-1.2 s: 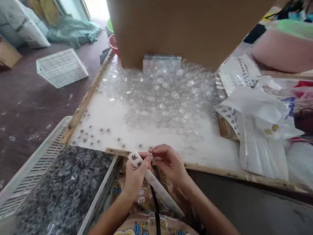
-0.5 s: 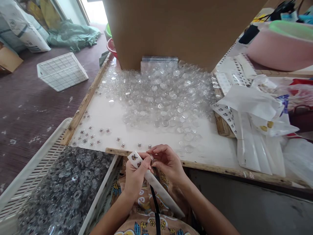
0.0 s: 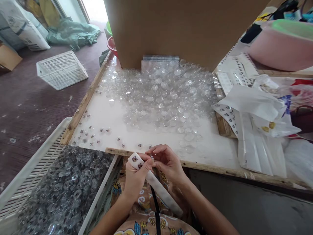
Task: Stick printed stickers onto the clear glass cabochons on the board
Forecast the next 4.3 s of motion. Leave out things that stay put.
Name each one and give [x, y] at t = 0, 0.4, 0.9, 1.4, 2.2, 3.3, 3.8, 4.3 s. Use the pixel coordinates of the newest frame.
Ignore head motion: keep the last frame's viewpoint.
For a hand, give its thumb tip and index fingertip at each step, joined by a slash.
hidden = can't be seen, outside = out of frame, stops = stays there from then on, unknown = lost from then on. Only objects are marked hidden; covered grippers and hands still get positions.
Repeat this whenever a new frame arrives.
nearly used-up white sticker strip: [155, 184] [155, 184] [155, 183] [154, 178] [157, 181] [155, 180] [158, 179] [158, 177]
clear glass cabochon: [152, 158] [151, 158] [151, 157] [159, 147] [154, 158] [154, 153] stops
left hand: [151, 159]/[150, 161] [150, 159]/[150, 162] [150, 158]/[150, 162] [147, 151]/[146, 152] [155, 160]/[157, 162] [153, 156]/[152, 158] [153, 154]/[153, 157] [153, 152]/[153, 155]
right hand: [153, 164]/[156, 155] [153, 164]/[156, 155] [152, 163]/[155, 155] [161, 151]/[162, 143] [156, 151]/[155, 156] [153, 159]/[152, 152] [155, 157]/[151, 151] [154, 155]/[152, 150]

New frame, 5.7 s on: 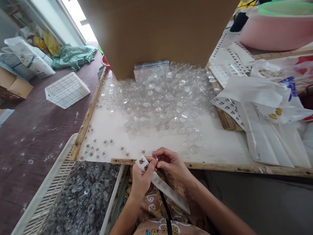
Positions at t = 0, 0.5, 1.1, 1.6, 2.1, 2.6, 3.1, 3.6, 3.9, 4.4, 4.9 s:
nearly used-up white sticker strip: [163, 186] [164, 187] [163, 188] [163, 185] [162, 182] [163, 189] [160, 192] [157, 190] [157, 182] [164, 180] [168, 178]
clear glass cabochon: [156, 160] [157, 159] [156, 161] [155, 161] [156, 156] [164, 151] [170, 146] [143, 146] stops
left hand: [155, 160]/[156, 164] [155, 162]/[158, 163] [156, 163]/[156, 165] [154, 159]/[157, 161] [153, 155]/[154, 158] [150, 156]/[148, 159] [148, 159]/[147, 162] [136, 158]/[143, 161] [131, 158]/[142, 162] [148, 166]/[150, 163] [146, 168]/[153, 171]
right hand: [156, 164]/[154, 157] [155, 164]/[156, 156] [156, 164]/[156, 157] [157, 160]/[150, 150] [160, 153]/[153, 144] [163, 154]/[159, 143] [176, 146]/[172, 141] [167, 146]/[163, 145] [162, 154]/[160, 148] [154, 168]/[152, 164] [156, 171]/[147, 168]

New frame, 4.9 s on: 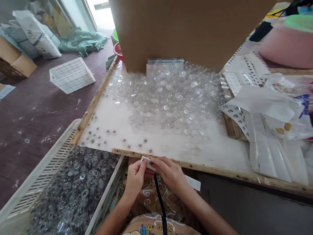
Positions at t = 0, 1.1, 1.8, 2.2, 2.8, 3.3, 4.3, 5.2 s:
nearly used-up white sticker strip: [169, 174] [166, 173] [167, 174] [162, 171] [165, 170] [161, 168] [129, 196] [100, 164]
clear glass cabochon: hidden hidden [162, 134] [169, 141] [148, 161] [165, 144] [150, 149] hidden
left hand: [149, 161]/[154, 165] [145, 159]/[151, 160] [145, 159]/[151, 160] [143, 157]/[151, 160] [155, 165]/[154, 164] [152, 164]/[150, 163] [143, 157]/[141, 158] [106, 157]/[107, 155]
right hand: [157, 166]/[149, 161] [168, 145]/[166, 147] [164, 136]/[160, 135] [168, 142]/[169, 141] [152, 160]/[150, 163] [166, 143]/[168, 145] [149, 152]/[142, 144] [144, 150]/[141, 137]

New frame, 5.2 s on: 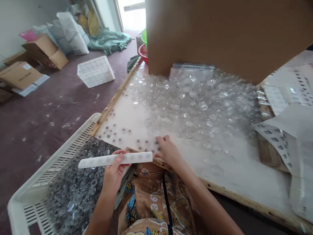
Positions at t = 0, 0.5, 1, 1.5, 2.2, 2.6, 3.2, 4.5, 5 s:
nearly used-up white sticker strip: [116, 159] [101, 171] [124, 165] [130, 157] [128, 160] [135, 161] [158, 139] hidden hidden
full white sticker strip: hidden hidden hidden hidden hidden [131, 163] [128, 156] hidden hidden
crumpled white paper sheet: [296, 124] [296, 124] [296, 124] [296, 124] [296, 124] [296, 124] [296, 124] [305, 122] outside
left hand: [123, 154]/[123, 152] [109, 165]/[111, 161] [130, 160]/[133, 157] [138, 155]/[139, 152] [134, 161]/[133, 159] [139, 164]/[140, 165] [137, 158]/[135, 158] unknown
right hand: [157, 154]/[156, 141] [138, 134]/[131, 126] [170, 116]/[169, 113] [173, 128]/[171, 119] [148, 161]/[150, 162] [145, 163]/[148, 165] [171, 147]/[172, 149] outside outside

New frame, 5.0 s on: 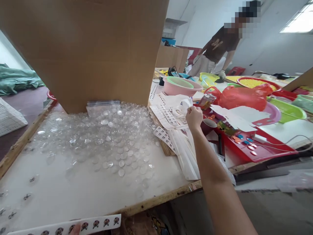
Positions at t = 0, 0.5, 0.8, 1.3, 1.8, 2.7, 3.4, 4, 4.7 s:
crumpled white paper sheet: [179, 103] [174, 112] stops
white plastic bag with blue and gold print: [188, 108] [180, 117] [180, 117] [180, 117] [180, 117] [180, 117] [180, 117] hidden hidden
right hand: [189, 110]/[189, 109] [132, 163]/[129, 156] [100, 230]/[98, 233] [115, 191]/[113, 184] [105, 190]/[104, 182] [98, 183]/[93, 178] [85, 187]/[81, 188] [87, 189]/[79, 189] [82, 195]/[71, 195]

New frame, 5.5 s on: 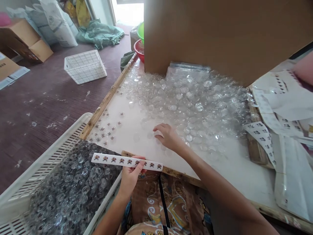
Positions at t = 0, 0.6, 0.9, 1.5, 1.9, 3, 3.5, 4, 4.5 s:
right hand: [157, 136]/[153, 133] [145, 135]/[141, 135] [145, 126]/[140, 124] [148, 127]/[146, 123] [153, 127]/[150, 124] [155, 132]/[153, 130] [142, 129]/[140, 130] [138, 125]/[135, 126] [163, 135]/[158, 135]

